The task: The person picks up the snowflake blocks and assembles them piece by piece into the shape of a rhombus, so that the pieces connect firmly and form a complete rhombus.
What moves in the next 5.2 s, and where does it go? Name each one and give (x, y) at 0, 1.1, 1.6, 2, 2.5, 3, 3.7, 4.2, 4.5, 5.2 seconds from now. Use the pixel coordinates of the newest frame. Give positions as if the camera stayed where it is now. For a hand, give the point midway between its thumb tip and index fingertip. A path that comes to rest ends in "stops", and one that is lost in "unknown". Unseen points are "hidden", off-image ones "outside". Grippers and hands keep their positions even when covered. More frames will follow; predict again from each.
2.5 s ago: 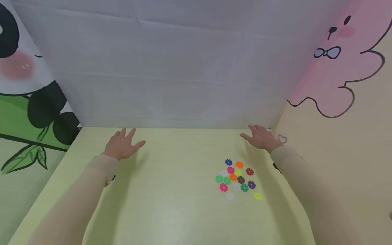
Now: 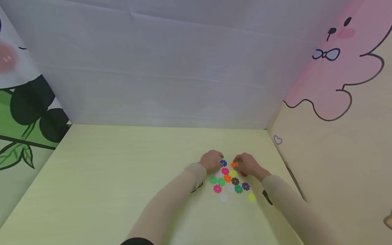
blue snowflake block: (224, 163) (219, 162) (208, 159) (194, 155) (187, 156) (184, 157) (184, 158) stops
orange snowflake block: (234, 165) (234, 165) (235, 166) (232, 165) (226, 162) (217, 159) (199, 158) (193, 159) (190, 160) (189, 160)
left hand: (217, 161) (213, 161) (201, 158) (187, 153) (180, 155) (178, 155) (177, 156) stops
right hand: (227, 165) (228, 166) (228, 166) (226, 163) (220, 160) (211, 158) (194, 158) (189, 160) (187, 161) (185, 161)

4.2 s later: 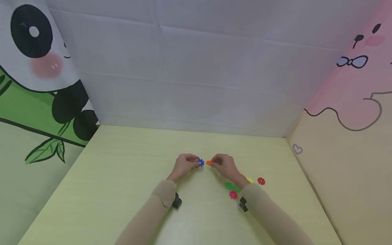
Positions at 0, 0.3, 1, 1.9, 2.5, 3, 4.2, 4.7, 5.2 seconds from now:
blue snowflake block: (201, 163) (200, 164) (200, 163) (198, 164) (197, 164) (198, 165) (196, 170) (195, 170) (193, 169)
orange snowflake block: (209, 163) (207, 164) (205, 163) (203, 164) (202, 164) (202, 164) (200, 165) stops
right hand: (205, 163) (203, 164) (201, 164) (199, 165) (198, 164) (198, 164) (195, 163) (206, 161) (223, 162)

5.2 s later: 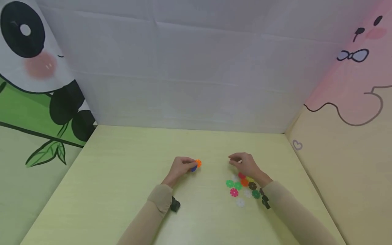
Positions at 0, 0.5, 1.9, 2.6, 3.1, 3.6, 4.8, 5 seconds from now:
red snowflake block: (261, 179) (261, 179) (262, 177) (232, 159) (215, 159) (207, 159) (201, 163) (201, 163)
right hand: (224, 160) (239, 165) (255, 175) (228, 158) (211, 157) (203, 160) (198, 162) (197, 162)

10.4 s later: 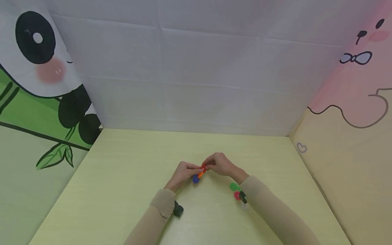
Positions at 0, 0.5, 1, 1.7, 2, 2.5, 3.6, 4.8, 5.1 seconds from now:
yellow snowflake block: hidden hidden (253, 181) (253, 181) (253, 181) (253, 179) (256, 176) (227, 164) (219, 164)
right hand: (198, 167) (209, 164) (232, 169) (247, 179) (247, 179) (247, 178) (249, 175) (222, 163) (214, 163)

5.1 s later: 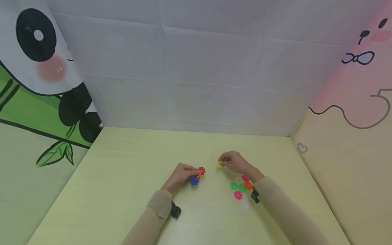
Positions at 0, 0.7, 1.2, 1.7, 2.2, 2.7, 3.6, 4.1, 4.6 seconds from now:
red snowflake block: (202, 171) (203, 173) (202, 174) (203, 174) (203, 174) (201, 174) (202, 175) (201, 177) (201, 179)
yellow snowflake block: (219, 164) (208, 167) (207, 168) (207, 169) (207, 170) (206, 170) stops
right hand: (214, 163) (204, 166) (203, 167) (202, 168) (202, 169) (201, 170) stops

